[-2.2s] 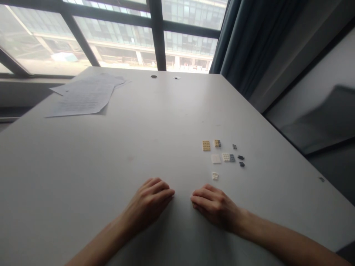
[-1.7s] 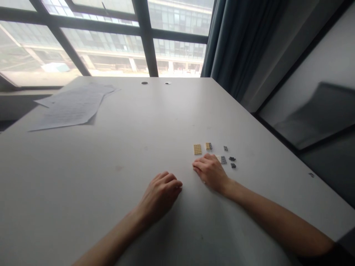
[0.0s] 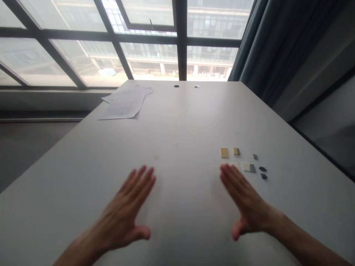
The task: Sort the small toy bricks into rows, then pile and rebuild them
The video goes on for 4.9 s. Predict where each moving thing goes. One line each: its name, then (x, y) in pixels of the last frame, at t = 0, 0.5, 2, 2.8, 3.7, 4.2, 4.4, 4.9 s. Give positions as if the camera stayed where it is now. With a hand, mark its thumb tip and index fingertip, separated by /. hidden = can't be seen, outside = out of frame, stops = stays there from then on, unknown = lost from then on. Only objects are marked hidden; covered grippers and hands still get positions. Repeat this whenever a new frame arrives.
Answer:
bunch of mixed toy bricks: (245, 163) (245, 163) hidden (137, 156) (138, 158) (139, 156) (138, 156) (130, 160)
left hand: (149, 236)/(153, 178) (162, 243)/(171, 195) (153, 173)/(149, 153) (133, 155)/(129, 145) (144, 166)/(138, 147) (144, 163)/(140, 147) (145, 164)/(143, 149) (145, 184)/(138, 146)
right hand: (231, 239)/(221, 176) (209, 248)/(191, 199) (140, 173)/(143, 149) (137, 165)/(146, 146) (145, 163)/(143, 153) (140, 162)/(144, 147) (140, 164)/(141, 149) (249, 170)/(229, 138)

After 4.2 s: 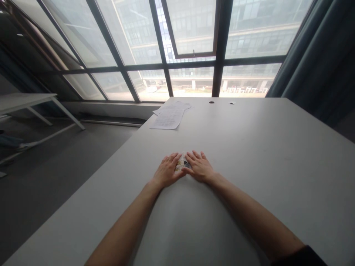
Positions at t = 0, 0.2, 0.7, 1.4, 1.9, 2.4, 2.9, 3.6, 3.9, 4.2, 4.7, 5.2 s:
bunch of mixed toy bricks: (183, 163) (183, 163) (178, 166) (178, 166) (178, 166) (187, 163) (240, 168) (226, 160) (227, 161) (229, 162) (232, 162) (226, 164)
left hand: (185, 171)/(182, 154) (185, 171)/(183, 157) (196, 193)/(191, 156) (211, 241)/(218, 194) (194, 190)/(197, 179) (189, 170)/(188, 152) (238, 172)/(240, 159) (217, 177)/(217, 161) (216, 177)/(219, 169) (218, 178)/(218, 163) (232, 166)/(226, 152) (220, 175)/(219, 156)
right hand: (182, 168)/(185, 155) (182, 171)/(183, 157) (328, 211)/(287, 163) unknown

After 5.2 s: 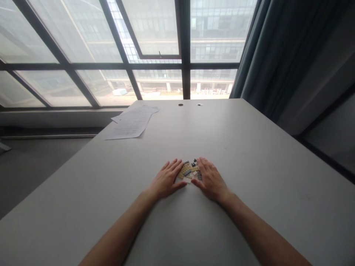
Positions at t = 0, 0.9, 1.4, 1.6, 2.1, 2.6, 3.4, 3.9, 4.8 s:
long tan plate: hidden hidden hidden hidden (177, 170) (178, 177) (187, 195) stops
left hand: (186, 183)/(185, 162) (178, 173)/(181, 169) (177, 173)/(180, 172) (176, 173)/(179, 171) (174, 173)/(175, 171) (173, 179)/(175, 179) (181, 197)/(183, 198) stops
right hand: (193, 179)/(197, 161) (186, 196)/(181, 179) (184, 197)/(181, 176) (184, 195)/(181, 175) (184, 194)/(183, 174) (192, 186)/(190, 176) (194, 193)/(191, 200) (194, 193)/(191, 194) (194, 193)/(195, 204)

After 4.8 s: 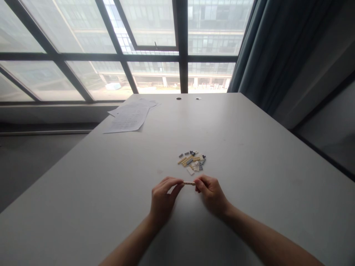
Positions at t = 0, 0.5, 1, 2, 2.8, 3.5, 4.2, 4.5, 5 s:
long tan plate: (189, 183) (186, 189) (189, 184) (190, 183) (190, 186) (175, 185) stops
long tan plate: (183, 160) (183, 160) (183, 160) (183, 160) (183, 160) (183, 160) (183, 160) (182, 162) (190, 182)
left hand: (182, 184)/(183, 183) (185, 185)/(185, 185) (181, 189)/(180, 171) (191, 191)/(189, 177) (189, 192)/(190, 180) (175, 192)/(174, 179) (181, 162)/(181, 161) (178, 163)/(180, 165) (184, 186)/(187, 183)
right hand: (195, 180)/(196, 191) (188, 195)/(187, 198) (191, 189)/(188, 191) (189, 190)/(193, 194) (192, 190)/(190, 197) (189, 193)/(185, 190) (192, 188)/(188, 185) (195, 184)/(192, 178) (196, 182)/(194, 179)

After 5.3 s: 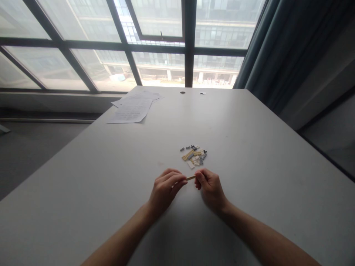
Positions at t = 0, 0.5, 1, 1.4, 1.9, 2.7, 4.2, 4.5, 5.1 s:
long tan plate: (191, 178) (191, 179) (187, 178) (186, 182) (189, 179) (179, 178) stops
left hand: (185, 182)/(186, 180) (185, 182)/(186, 182) (182, 179)/(184, 178) (182, 180)/(187, 177) (183, 182)/(182, 169) (173, 185)/(176, 171) (186, 162)/(184, 156) (184, 159)/(184, 157) (192, 176)/(193, 169)
right hand: (197, 172)/(196, 181) (197, 172)/(197, 184) (192, 180)/(193, 181) (185, 191)/(189, 187) (186, 189)/(189, 173) (183, 185)/(179, 171) (199, 175)/(195, 170) (200, 174)/(197, 170) (196, 174)/(189, 180)

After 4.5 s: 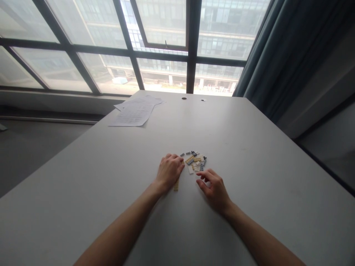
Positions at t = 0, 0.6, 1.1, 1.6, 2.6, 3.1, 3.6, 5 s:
short tan brick: hidden (194, 179) (192, 182) (196, 183) (186, 181) (185, 181) (185, 181) (193, 175)
long tan plate: hidden (190, 160) (190, 160) (190, 160) (190, 160) (190, 160) (190, 160) (181, 163)
left hand: (184, 164)/(184, 163) (193, 183)/(193, 174) (193, 186)/(195, 179) (193, 186)/(198, 180) (181, 186)/(184, 170) (178, 191)/(180, 175) (176, 189)/(180, 177) (177, 166)/(175, 163)
right hand: (199, 180)/(197, 175) (196, 181)/(189, 186) (192, 185)/(196, 187) (195, 182)/(193, 187) (191, 192)/(185, 184) (189, 195)/(183, 185) (189, 195)/(183, 185) (192, 188)/(189, 179)

